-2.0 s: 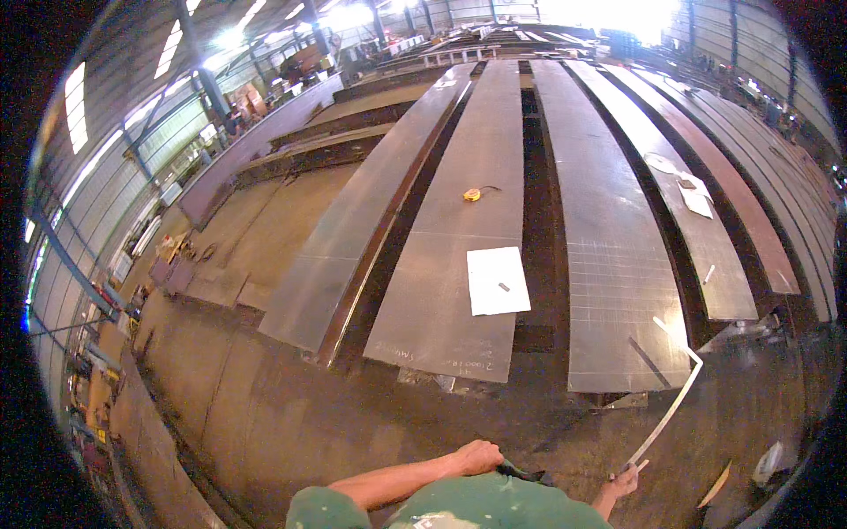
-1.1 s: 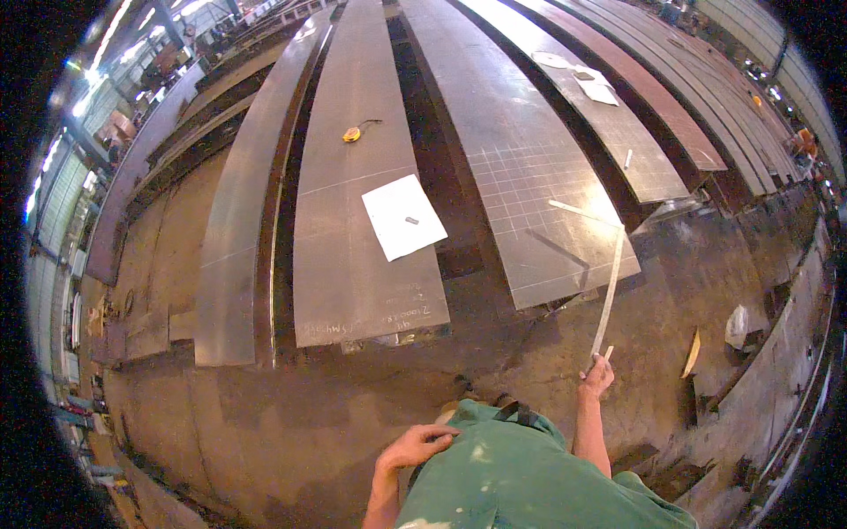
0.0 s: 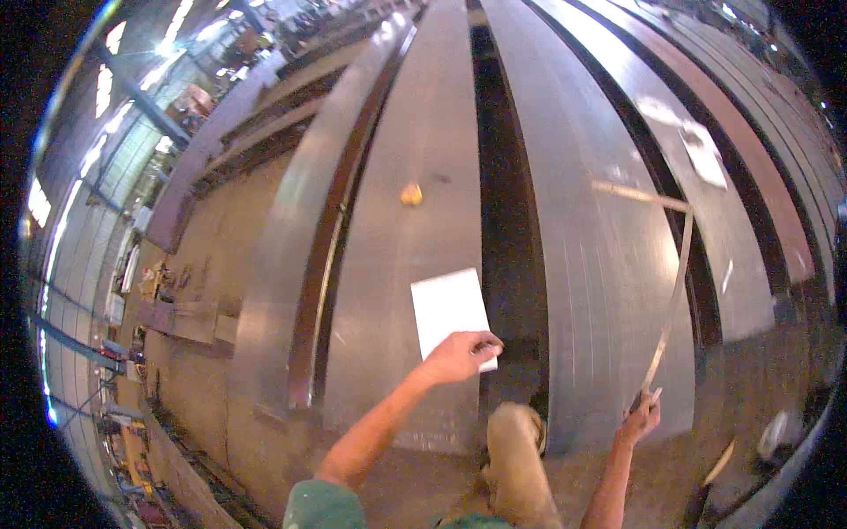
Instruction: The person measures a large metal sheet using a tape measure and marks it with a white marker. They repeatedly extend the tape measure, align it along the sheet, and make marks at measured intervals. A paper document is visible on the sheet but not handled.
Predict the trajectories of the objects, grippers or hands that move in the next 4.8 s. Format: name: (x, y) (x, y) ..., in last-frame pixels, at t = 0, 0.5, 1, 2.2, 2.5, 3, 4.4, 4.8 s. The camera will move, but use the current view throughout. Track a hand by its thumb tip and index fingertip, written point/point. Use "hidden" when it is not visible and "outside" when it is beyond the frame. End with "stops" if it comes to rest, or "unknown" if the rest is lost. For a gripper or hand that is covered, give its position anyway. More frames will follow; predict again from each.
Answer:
L-shaped steel square: (680, 275) (572, 183) (472, 152) (648, 350) (645, 369) (655, 328) (401, 490) hidden
white paper document: (450, 312) (450, 312) (450, 312) (453, 324) (457, 320) (456, 313) (604, 230) (607, 225)
small dark metal paperweight: (458, 334) (458, 334) (458, 334) (464, 342) (466, 336) (456, 301) (621, 218) (623, 221)
small white chalk marker: (656, 395) (611, 300) (510, 246) (578, 472) (585, 477) (604, 422) hidden (454, 416)
left hand: (498, 357)/(496, 350) (339, 340)/(335, 341) (479, 246)/(480, 241) (460, 342)/(468, 334) (466, 332)/(471, 328) (452, 302)/(457, 295) (619, 221)/(630, 218) (603, 194)/(617, 188)
right hand: (646, 394)/(644, 396) (597, 301)/(597, 311) (505, 248)/(505, 258) (569, 460)/(565, 466) (575, 468)/(570, 473) (593, 416)/(590, 420) (395, 451)/(392, 442) (426, 456)/(422, 449)

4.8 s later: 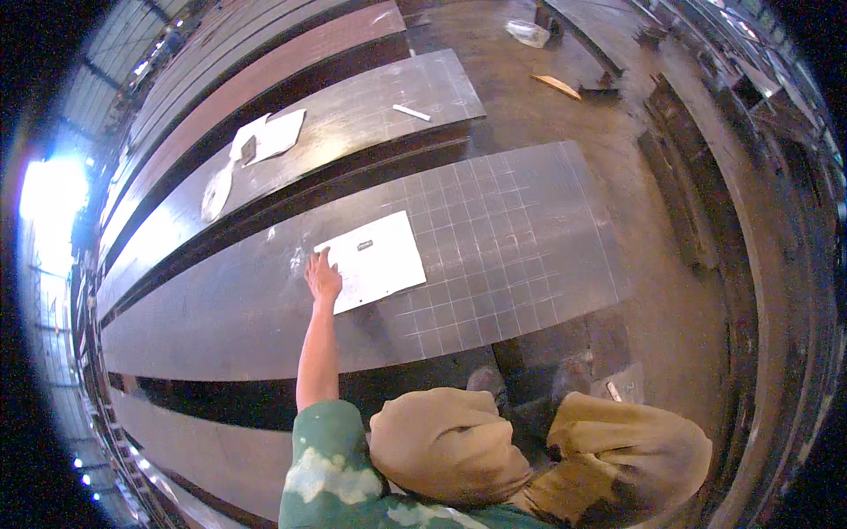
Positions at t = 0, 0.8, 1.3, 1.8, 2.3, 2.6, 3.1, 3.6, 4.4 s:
white paper document: (372, 261) (378, 259) (378, 259) (378, 259) (373, 258) (380, 246) (480, 200) (501, 199) (501, 199)
small dark metal paperweight: (365, 245) (365, 245) (365, 245) (365, 245) (365, 245) (379, 232) (481, 183) (494, 182) (494, 182)
yellow tape measure: hidden (378, 505) (395, 425) (567, 358) (582, 358) (593, 357) (609, 365) (626, 325) (675, 294)
small white chalk marker: (614, 391) (612, 353) (608, 323) hidden hidden hidden hidden hidden hidden
left hand: (336, 267)/(328, 248) (382, 492)/(366, 498) (413, 426)/(404, 410) (543, 351)/(552, 326) (407, 286)/(407, 276) (419, 254)/(418, 250) (517, 215)/(514, 203) (555, 325)/(540, 323) (641, 313)/(637, 304)
right hand: (661, 401)/(654, 407) (666, 322)/(662, 333) (596, 328)/(592, 331) (579, 337)/(555, 351) (592, 339)/(566, 347) (597, 342)/(574, 346) (606, 355)/(584, 357) (586, 337)/(586, 315) (649, 308)/(633, 299)

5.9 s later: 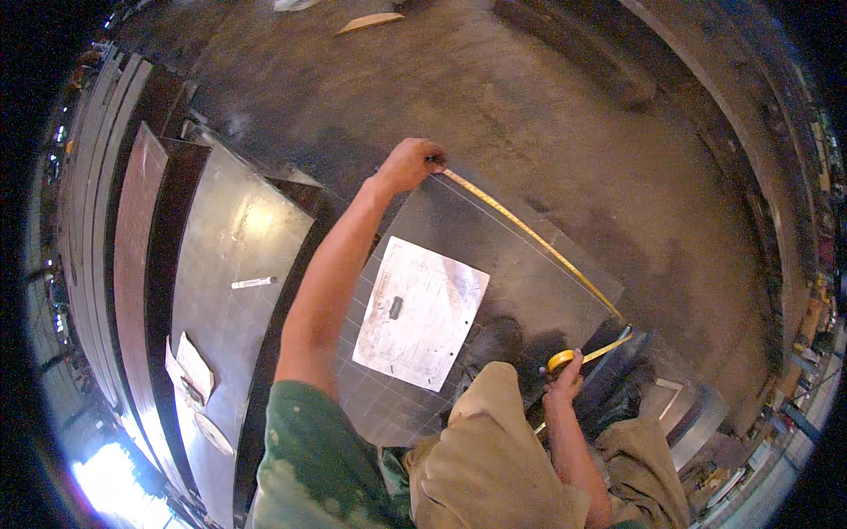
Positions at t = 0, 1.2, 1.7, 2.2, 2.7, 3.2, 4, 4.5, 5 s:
white paper document: (420, 313) (420, 313) (420, 313) (418, 310) (429, 293) (423, 287) stops
small dark metal paperweight: (396, 308) (396, 308) (396, 308) (392, 298) (406, 279) stops
yellow tape measure: (562, 362) (555, 359) (552, 358) (546, 353) (541, 347) (532, 341) (553, 362) stops
small white chalk marker: hidden (623, 309) (618, 307) (610, 302) (604, 292) (606, 301) (611, 315) (619, 309) (624, 312)
left hand: (441, 171)/(441, 161) (415, 178)/(408, 162) (379, 289)/(364, 283) (379, 273)/(365, 273) (379, 279)/(357, 262) (378, 428)/(366, 420) (428, 165)/(426, 149) (433, 174)/(428, 165) (438, 174)/(434, 163)
right hand: (579, 352)/(567, 360) (617, 307)/(621, 306) (614, 308)/(619, 305) (608, 304)/(613, 300) (602, 297)/(606, 292) (591, 291)/(597, 280) (603, 316)/(609, 313) (614, 310)/(620, 305) (617, 312)/(621, 310)

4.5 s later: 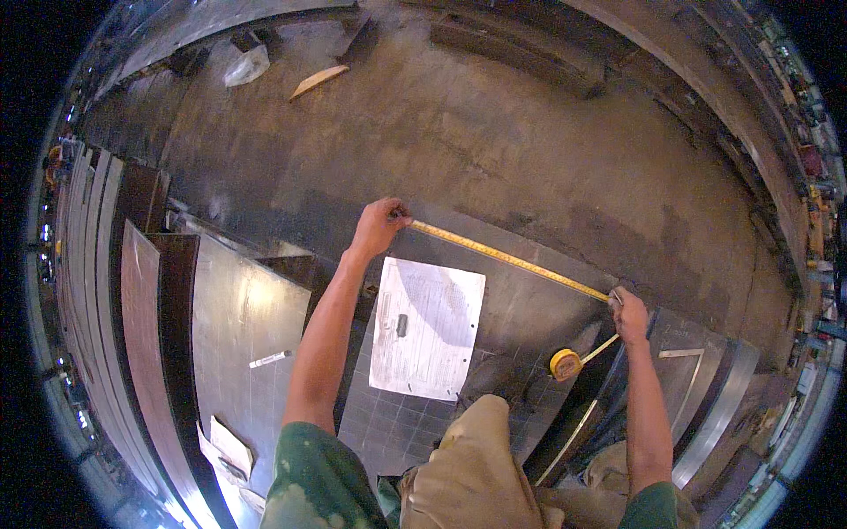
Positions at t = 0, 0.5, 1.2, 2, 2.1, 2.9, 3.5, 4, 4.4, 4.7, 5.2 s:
small white chalk marker: (617, 298) (622, 299) (622, 298) (618, 297) (619, 297) (618, 297) (506, 312) (498, 315) (493, 316) (493, 319) (491, 323)
right hand: (612, 300)/(616, 294) (615, 301)/(619, 298) (614, 301)/(618, 297) (611, 301)/(615, 297) (612, 301)/(616, 296) (611, 299)/(615, 294) (484, 315)/(499, 316) (477, 321)/(492, 321) (475, 324)/(490, 324) (474, 329)/(490, 326) (472, 333)/(488, 330)

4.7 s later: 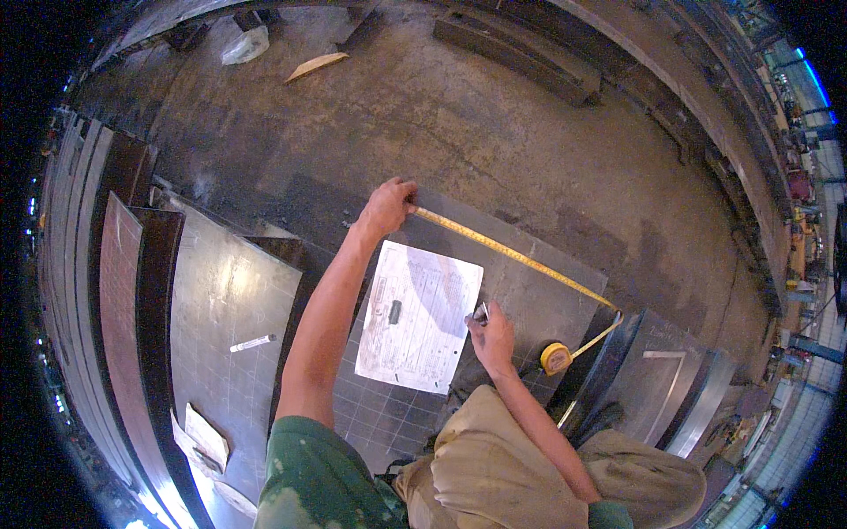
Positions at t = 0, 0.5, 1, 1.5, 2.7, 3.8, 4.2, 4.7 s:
small white chalk marker: (486, 311) (484, 315) (508, 330) (513, 342) (516, 343) (594, 300) (587, 289) (586, 287)
right hand: (467, 319)/(483, 318) (464, 324)/(481, 321) (489, 346)/(503, 337) (499, 367)/(507, 349) (499, 367)/(508, 349) (576, 296)/(582, 293) (579, 289)/(585, 281) (582, 286)/(585, 283)

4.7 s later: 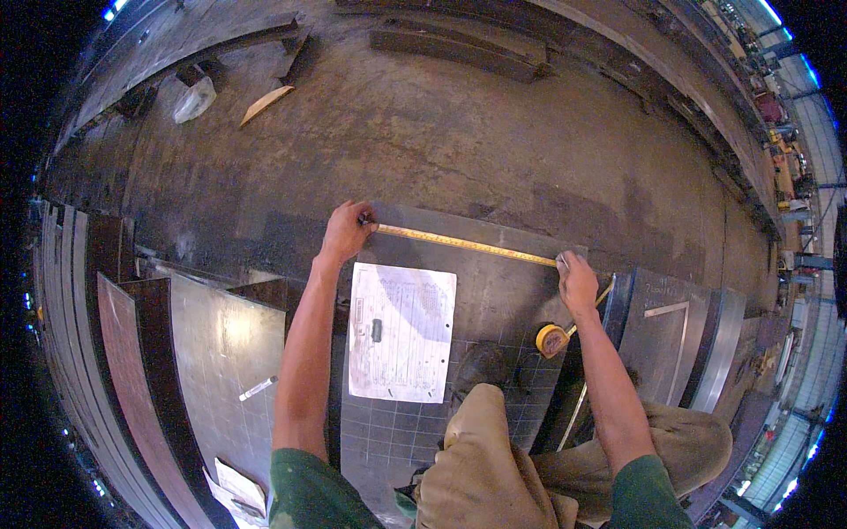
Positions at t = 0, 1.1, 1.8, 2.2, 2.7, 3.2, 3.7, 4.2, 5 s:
small white chalk marker: (565, 262) (564, 261) (564, 261) (562, 261) (563, 261) (511, 260) (488, 259) (486, 256) (504, 280)
left hand: (375, 226)/(370, 217) (393, 233)/(391, 220) (394, 232)/(394, 219) (392, 233)/(391, 219) (392, 235)/(391, 220) (393, 233)/(393, 219) (390, 233)/(392, 218) (390, 234)/(391, 221) (396, 231)/(397, 218)
right hand: (561, 262)/(564, 258) (560, 262)/(564, 259) (557, 264)/(562, 259) (559, 263)/(564, 259) (559, 260)/(564, 254) (512, 259)/(513, 259) (490, 263)/(494, 258) (486, 259)/(489, 258) (478, 272)/(486, 269)

